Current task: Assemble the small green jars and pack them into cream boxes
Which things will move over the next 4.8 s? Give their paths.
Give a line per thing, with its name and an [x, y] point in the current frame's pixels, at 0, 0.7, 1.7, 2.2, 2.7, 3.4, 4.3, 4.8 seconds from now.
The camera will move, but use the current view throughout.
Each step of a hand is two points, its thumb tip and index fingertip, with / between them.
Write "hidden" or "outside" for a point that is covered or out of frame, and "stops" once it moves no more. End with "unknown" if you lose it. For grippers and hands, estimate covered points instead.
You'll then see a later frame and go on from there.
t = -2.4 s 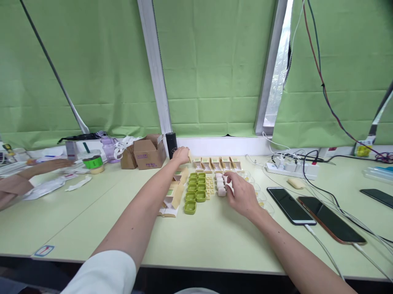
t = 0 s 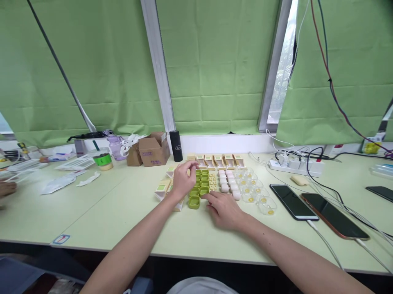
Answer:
small green square jar: [194, 203] [197, 205] [211, 187] [215, 182] stops
left hand: [195, 166]/[199, 165] [199, 176]/[204, 174] [206, 179]/[208, 177] [211, 188]/[211, 177] [212, 186]/[212, 176] [211, 184]/[211, 176] [211, 181]/[210, 182] [209, 185]/[215, 171]
right hand: [211, 207]/[203, 200] [209, 212]/[202, 208] [219, 193]/[216, 193] [221, 189]/[219, 176] [222, 186]/[223, 175] [221, 185]/[222, 176] [218, 188]/[217, 175] [218, 187]/[217, 177]

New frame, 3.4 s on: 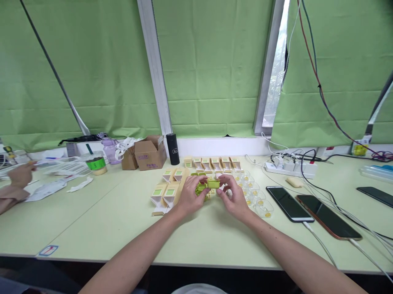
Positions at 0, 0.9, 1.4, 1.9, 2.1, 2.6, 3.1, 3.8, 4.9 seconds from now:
small green square jar: [213, 184] [213, 184] [213, 185] [206, 180] [203, 177] [205, 178] [205, 178] [209, 181] [212, 185]
small pale yellow plastic insert: hidden hidden hidden hidden hidden [210, 195] [215, 191] [220, 179] [216, 185]
left hand: [209, 188]/[208, 180] [208, 184]/[207, 185] [206, 189]/[212, 175] [205, 186]/[207, 175] [205, 183]/[203, 169] [206, 184]/[202, 172] [207, 184]/[202, 168] [210, 188]/[207, 174] [212, 193]/[210, 179]
right hand: [218, 188]/[219, 180] [216, 191]/[214, 178] [216, 190]/[214, 180] [217, 192]/[212, 188] [216, 200]/[209, 200] [218, 205]/[210, 204] [218, 191]/[214, 193] [223, 177]/[221, 182] [219, 186]/[217, 186]

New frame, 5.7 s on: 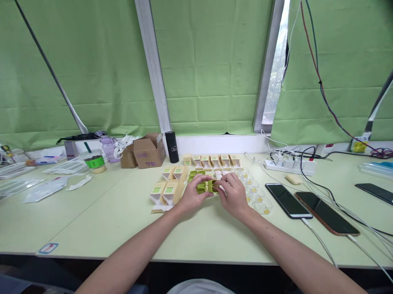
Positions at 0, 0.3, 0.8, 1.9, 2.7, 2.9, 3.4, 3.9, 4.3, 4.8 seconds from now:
left hand: [212, 194]/[212, 180] [212, 194]/[213, 181] [211, 194]/[213, 181] [208, 184]/[209, 177] [211, 183]/[208, 185] stops
right hand: [218, 185]/[214, 186] [217, 185]/[214, 187] [216, 185]/[213, 188] [218, 188]/[215, 173] [216, 189]/[212, 178] stops

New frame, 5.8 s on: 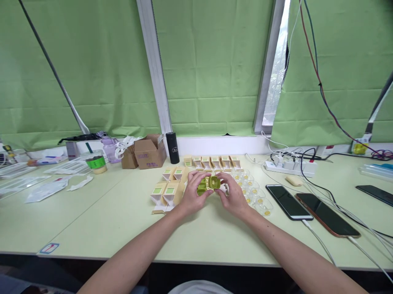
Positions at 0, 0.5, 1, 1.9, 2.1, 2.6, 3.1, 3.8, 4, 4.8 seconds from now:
small green square jar: [214, 182] [213, 182] [213, 183] [213, 183] [214, 181] [216, 177] [217, 183] [204, 172] stops
white rounded plastic insert: hidden hidden hidden hidden hidden hidden hidden [232, 192] [230, 191] [222, 176]
left hand: [213, 190]/[212, 176] [211, 189]/[212, 178] [211, 188]/[211, 178] [212, 188]/[212, 177] [212, 188]/[211, 177] [207, 187]/[210, 175] [216, 188]/[221, 174] [210, 180]/[204, 168] stops
right hand: [218, 189]/[215, 179] [218, 189]/[211, 184] [217, 189]/[210, 184] [218, 188]/[211, 183] [218, 188]/[211, 184] [222, 179]/[221, 183] [223, 176]/[223, 186] [230, 194]/[231, 188] [232, 197]/[232, 190] [224, 178]/[224, 176]

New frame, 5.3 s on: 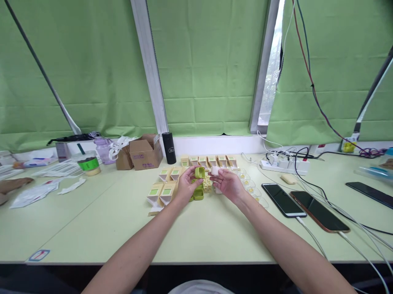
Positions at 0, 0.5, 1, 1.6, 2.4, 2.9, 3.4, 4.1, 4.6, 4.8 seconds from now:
small green square jar: [200, 172] [200, 174] [202, 176] [203, 178] stops
white rounded plastic insert: [215, 171] [215, 174] [215, 176] [213, 176] [211, 178] [211, 178] [211, 176] [209, 178] stops
left hand: [205, 180]/[200, 167] [206, 182]/[202, 168] [206, 183]/[203, 169] [206, 184]/[205, 171] [208, 187]/[206, 174] [207, 185]/[208, 173] [207, 183]/[207, 169] [208, 179]/[207, 168] [209, 179]/[210, 172] [210, 178]/[209, 172]
right hand: [217, 171]/[217, 172] [215, 175]/[216, 171] [213, 176]/[213, 173] [212, 178]/[212, 174] [210, 180]/[210, 176] [209, 179]/[207, 172] [209, 177]/[210, 174] [207, 184]/[207, 172] [209, 184]/[203, 177] [210, 184]/[204, 178]

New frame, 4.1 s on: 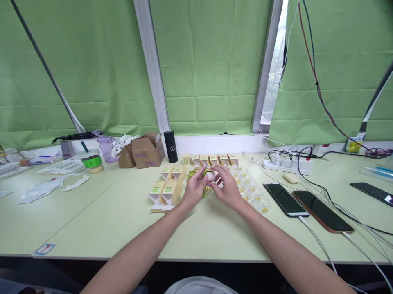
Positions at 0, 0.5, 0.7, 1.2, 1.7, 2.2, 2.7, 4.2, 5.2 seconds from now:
white rounded plastic insert: [210, 176] [210, 178] [210, 178] [209, 178] [210, 179] [208, 177] [208, 177] [217, 174] [220, 172]
right hand: [208, 182]/[209, 170] [210, 182]/[205, 175] [211, 182]/[206, 176] [213, 182]/[207, 176] [212, 183]/[206, 172] [212, 182]/[205, 175] [213, 183]/[206, 175] [214, 172]/[216, 171] [220, 166]/[219, 172]

